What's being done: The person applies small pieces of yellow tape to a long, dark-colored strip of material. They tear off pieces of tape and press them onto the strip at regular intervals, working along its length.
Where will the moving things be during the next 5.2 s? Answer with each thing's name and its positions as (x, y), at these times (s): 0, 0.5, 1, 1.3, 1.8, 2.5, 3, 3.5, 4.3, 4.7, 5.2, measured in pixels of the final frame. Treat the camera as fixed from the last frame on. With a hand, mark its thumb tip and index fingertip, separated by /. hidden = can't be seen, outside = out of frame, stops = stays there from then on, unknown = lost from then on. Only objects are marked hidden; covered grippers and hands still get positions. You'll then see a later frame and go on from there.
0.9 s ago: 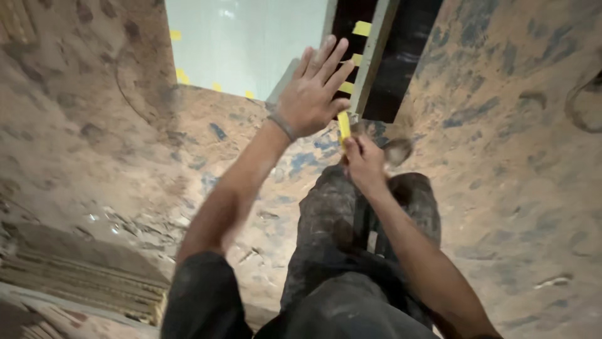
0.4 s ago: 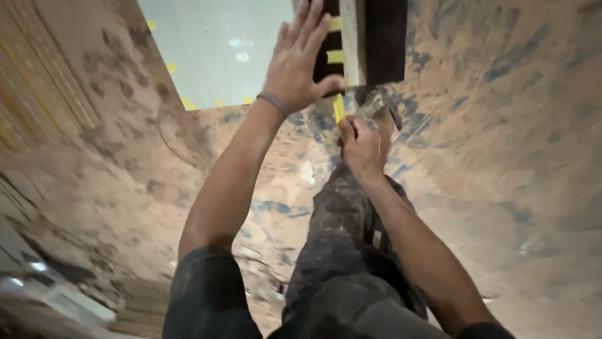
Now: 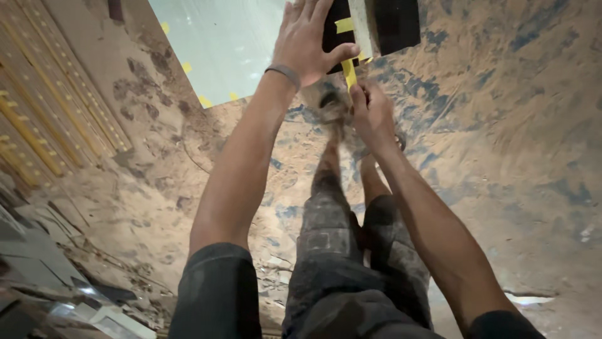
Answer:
roll of yellow tape: (356, 92) (359, 80) (359, 73) (349, 122) (336, 185) (369, 89) (367, 162) (366, 211) (522, 238) (526, 260) outside
left hand: (357, 48)/outside (358, 42)/outside (358, 50)/outside (364, 72)/(331, 14) (369, 77)/(339, 15) (370, 56)/outside (371, 76)/(352, 14) (377, 72)/(359, 7) (359, 108)/(357, 93) (343, 129)/(333, 134) outside
right hand: (355, 85)/(352, 88) (360, 79)/(359, 80) (360, 74)/(358, 72) (359, 77)/(355, 72) (332, 170)/(330, 164) (367, 87)/(373, 78) (358, 84)/(353, 76) (369, 193)/(364, 195) (534, 217)/(529, 215) (541, 223)/(541, 220) outside

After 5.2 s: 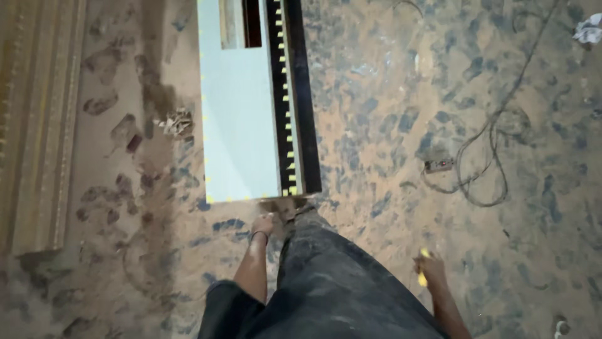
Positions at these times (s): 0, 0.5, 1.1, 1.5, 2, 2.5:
roll of yellow tape: (422, 270) (460, 272) (476, 186) (443, 171) (422, 119) (377, 14)
left hand: (277, 202)/(269, 207) (288, 187)/(279, 192) (258, 218)/(238, 229) (252, 213)/(231, 235) (294, 135)/(274, 139) (272, 180)/(261, 190)
right hand: (411, 250)/(408, 249) (447, 250)/(444, 247) (458, 175)/(457, 170) (425, 166)/(423, 155) (415, 123)/(411, 113) (366, 20)/(361, 14)

